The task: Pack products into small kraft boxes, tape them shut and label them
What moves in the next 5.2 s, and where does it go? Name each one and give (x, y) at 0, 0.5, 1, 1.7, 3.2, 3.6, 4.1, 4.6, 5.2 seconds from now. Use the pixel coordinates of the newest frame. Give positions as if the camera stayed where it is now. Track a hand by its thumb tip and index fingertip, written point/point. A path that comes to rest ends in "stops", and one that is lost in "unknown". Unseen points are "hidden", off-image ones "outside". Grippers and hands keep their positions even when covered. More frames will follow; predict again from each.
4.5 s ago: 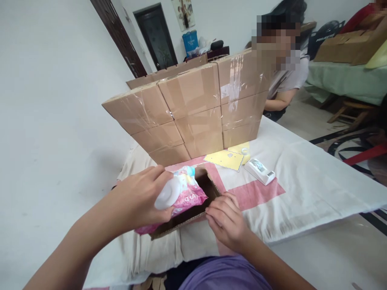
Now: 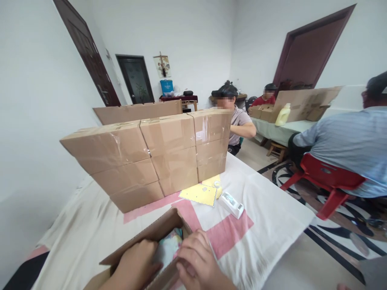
pink wet wipes pack: (167, 249) (166, 253) (165, 256) (168, 253) hidden hidden hidden hidden hidden
small kraft box: (151, 256) (152, 255) (153, 249) (150, 269) (158, 276) (159, 273) (162, 260) (161, 264) (161, 264)
right hand: (182, 263)/(177, 257) (183, 261)/(177, 255) (182, 257)/(178, 254) (185, 263)/(177, 261) (188, 253)/(184, 224) (188, 252)/(181, 229) (192, 251)/(186, 239) (238, 197)/(237, 202) (230, 200)/(232, 202)

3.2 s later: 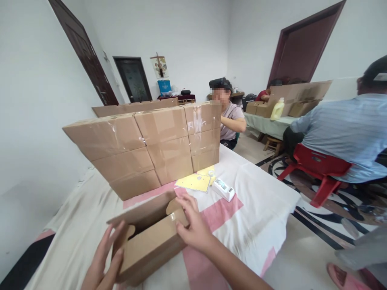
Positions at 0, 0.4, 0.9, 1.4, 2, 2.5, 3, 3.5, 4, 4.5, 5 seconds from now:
small kraft box: (151, 240) (153, 241) (156, 231) stops
right hand: (179, 224)/(175, 199) (179, 223)/(173, 203) (182, 221)/(178, 213) (229, 182)/(228, 187) (222, 186)/(224, 188) (223, 186)/(226, 188) (223, 185)/(225, 186) (224, 187)/(226, 190) stops

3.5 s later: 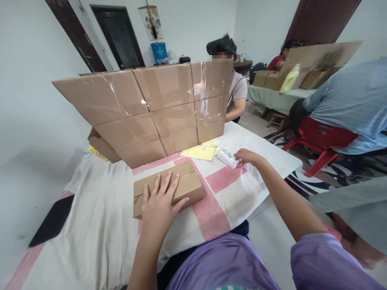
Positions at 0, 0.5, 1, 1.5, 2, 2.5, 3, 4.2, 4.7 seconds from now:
right hand: (230, 156)/(232, 158) (230, 154)/(231, 158) (232, 154)/(232, 157) (232, 154)/(232, 157) (234, 152)/(232, 156) (234, 154)/(234, 159) (234, 161)/(237, 162) (234, 159)/(239, 165) (235, 159)/(237, 166)

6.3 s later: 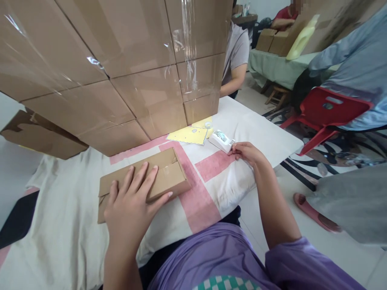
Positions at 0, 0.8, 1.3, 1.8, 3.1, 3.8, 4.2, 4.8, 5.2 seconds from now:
small kraft box: (144, 184) (142, 188) (138, 188) (139, 188) (140, 192) (141, 191) (139, 187) (145, 186) (145, 186)
piece of clear tape: (231, 150) (214, 153) (160, 170) (157, 162) (159, 168) (153, 173) (153, 173) (153, 179) (147, 179)
left hand: (166, 188)/(155, 167) (169, 183)/(155, 165) (170, 182)/(159, 169) (170, 183)/(159, 172) (179, 191)/(159, 174) (176, 193)/(160, 175) (161, 194)/(155, 180) (145, 183)/(151, 186) (140, 182)/(147, 185)
right hand: (230, 147)/(234, 151) (214, 155)/(211, 162) (158, 181)/(156, 181) (156, 166)/(158, 172) (149, 174)/(160, 173) (151, 177)/(159, 182) (156, 178)/(156, 182) (162, 182)/(158, 190) (164, 160)/(148, 147)

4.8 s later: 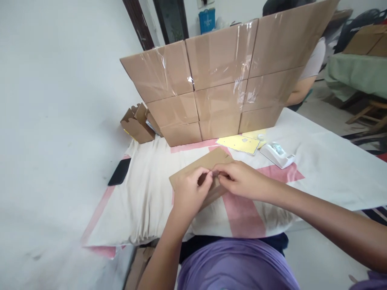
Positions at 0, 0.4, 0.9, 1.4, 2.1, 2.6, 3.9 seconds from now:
piece of clear tape: (213, 173) (210, 172) (208, 170) (213, 166) (213, 166) (211, 164) (214, 173)
left hand: (209, 174)/(212, 179) (207, 172)/(210, 176) (207, 169)/(207, 174) (213, 163)/(207, 169) (215, 167)/(207, 172) (210, 165)/(205, 168) (215, 193)/(219, 174)
right hand: (222, 178)/(218, 184) (227, 161)/(215, 146) (223, 168)/(214, 167) (223, 168)/(214, 166) (223, 166)/(214, 165) (224, 166)/(214, 165) (245, 141)/(245, 142)

